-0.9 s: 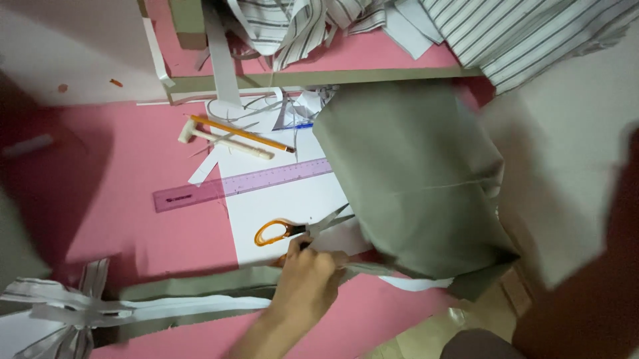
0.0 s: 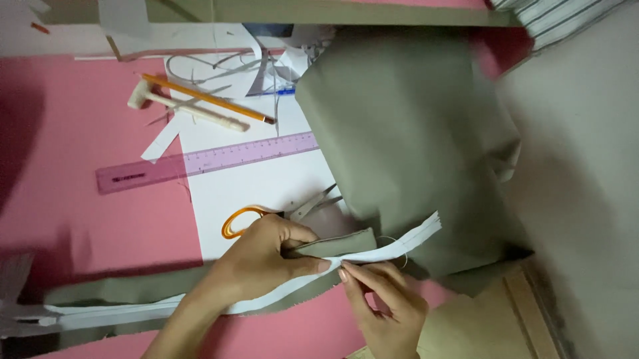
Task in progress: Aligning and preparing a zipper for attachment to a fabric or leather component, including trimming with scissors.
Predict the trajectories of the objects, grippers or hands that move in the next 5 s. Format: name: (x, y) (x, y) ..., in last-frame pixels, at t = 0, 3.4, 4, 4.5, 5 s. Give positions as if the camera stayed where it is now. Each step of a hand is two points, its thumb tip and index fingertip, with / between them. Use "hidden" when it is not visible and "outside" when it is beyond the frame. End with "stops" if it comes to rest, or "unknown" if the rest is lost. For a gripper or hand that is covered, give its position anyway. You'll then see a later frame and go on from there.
olive leather strip with white zipper: (262, 299) (236, 303) (242, 291) (227, 305) (215, 307)
left hand: (327, 266)/(279, 252) (350, 306)/(362, 290) (348, 292)/(357, 275) (333, 271)/(348, 268) (340, 277)/(330, 286)

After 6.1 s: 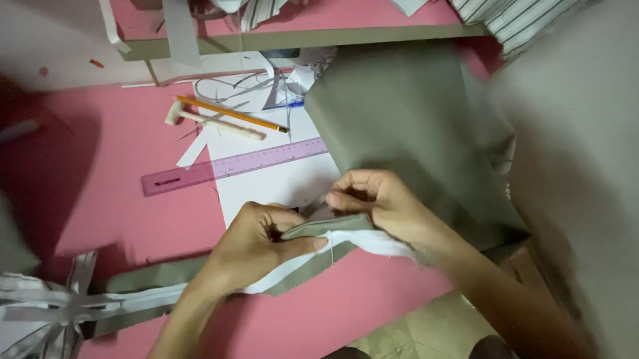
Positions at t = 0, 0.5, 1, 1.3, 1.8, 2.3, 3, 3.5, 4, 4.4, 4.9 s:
olive leather strip with white zipper: (268, 281) (264, 289) (256, 290) (256, 291) (254, 292) (264, 293) (276, 291) (237, 278) (254, 271) (249, 277) (245, 280)
sewing needle with thread: (327, 207) (355, 200) (425, 160) (478, 131) (561, 84) (511, 95) (374, 199) (367, 242) (364, 264) (360, 266) (358, 266)
left hand: (320, 248)/(317, 249) (319, 250)/(313, 253) (326, 250)/(300, 265) (325, 250)/(292, 263) (323, 252)/(291, 266) (331, 259)/(281, 263) (334, 259)/(288, 263) (326, 267)/(338, 272) (337, 265)/(348, 257) (338, 263)/(348, 256) (335, 273)/(334, 284)
right hand: (329, 204)/(329, 208) (383, 145)/(383, 148) (533, 95)/(548, 102) (526, 116)/(543, 99) (549, 89)/(543, 99) (530, 96)/(513, 95) (384, 199)/(382, 196) (375, 237)/(372, 234) (389, 257)/(373, 263) (382, 260)/(366, 266) (366, 277)/(366, 268)

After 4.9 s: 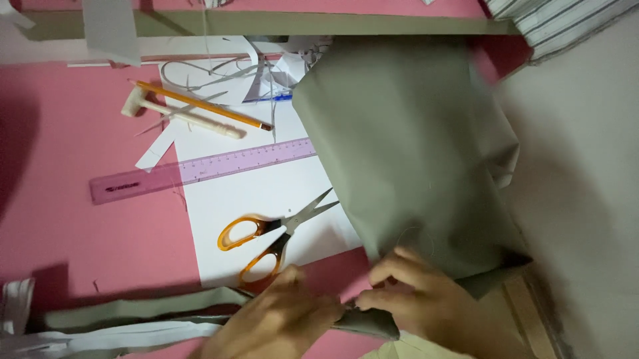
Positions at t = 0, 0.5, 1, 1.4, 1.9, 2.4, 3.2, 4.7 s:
olive leather strip with white zipper: (215, 325) (241, 354) (233, 339) (231, 338) (225, 333) (209, 315) (228, 304) (239, 308)
left hand: (324, 315)/(322, 326) (330, 336)/(288, 332) (313, 302)/(288, 316) (313, 289)/(269, 305) (302, 275)/(276, 297) (274, 251)/(269, 265) (279, 246)/(277, 259) (280, 258)/(250, 283)
right hand: (361, 322)/(360, 306) (350, 308)/(351, 305) (333, 275)/(333, 280) (331, 263)/(326, 267) (299, 250)/(302, 256) (298, 221)/(304, 234) (303, 220)/(312, 240) (337, 243)/(341, 206)

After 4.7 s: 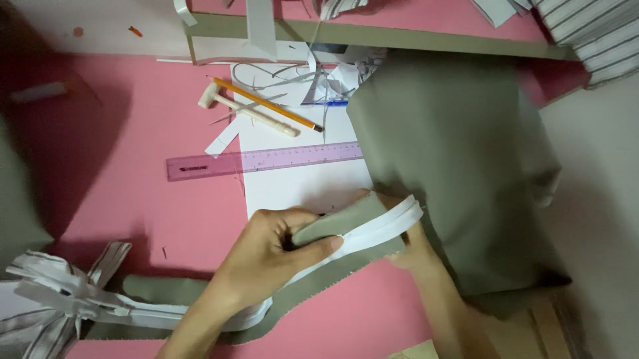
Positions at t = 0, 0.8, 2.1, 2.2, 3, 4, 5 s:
olive leather strip with white zipper: (285, 289) (282, 313) (305, 293) (304, 293) (241, 287) (306, 300) (303, 292)
left hand: (339, 241)/(313, 260) (336, 270)/(322, 275) (293, 301)/(283, 275) (286, 302)/(277, 284) (302, 288)/(343, 228) (363, 268)/(313, 273) (351, 267)/(307, 264)
right hand: (372, 244)/(379, 209) (366, 271)/(363, 256) (410, 271)/(412, 258) (408, 271)/(409, 257) (400, 272)/(408, 253) (378, 267)/(378, 259) (389, 259)/(404, 268)

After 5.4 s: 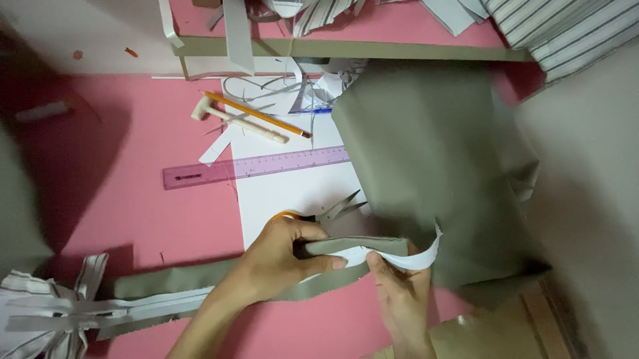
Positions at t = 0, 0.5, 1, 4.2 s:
left hand: (348, 262)/(315, 268) (347, 260)/(293, 254) (346, 260)/(303, 265) (334, 259)/(302, 276)
right hand: (374, 255)/(377, 240) (370, 258)/(377, 237) (372, 258)/(375, 237) (391, 264)/(393, 274)

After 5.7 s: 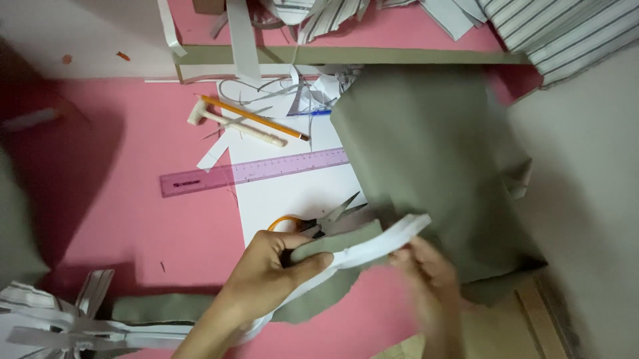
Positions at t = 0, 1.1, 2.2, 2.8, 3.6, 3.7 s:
olive leather strip with white zipper: (292, 297) (308, 303) (296, 288) (288, 294) (219, 324) (213, 317)
sewing needle with thread: hidden hidden hidden (351, 275) (297, 348) hidden
left hand: (332, 258)/(320, 279) (338, 263)/(336, 278) (323, 250)/(333, 250) (325, 257)/(325, 268) (284, 266)/(273, 279) (264, 265)/(256, 275)
right hand: (396, 264)/(391, 242) (574, 347)/(581, 340) (498, 300)/(506, 305) (363, 278)/(364, 274) (307, 342)/(301, 341) (288, 343)/(279, 342)

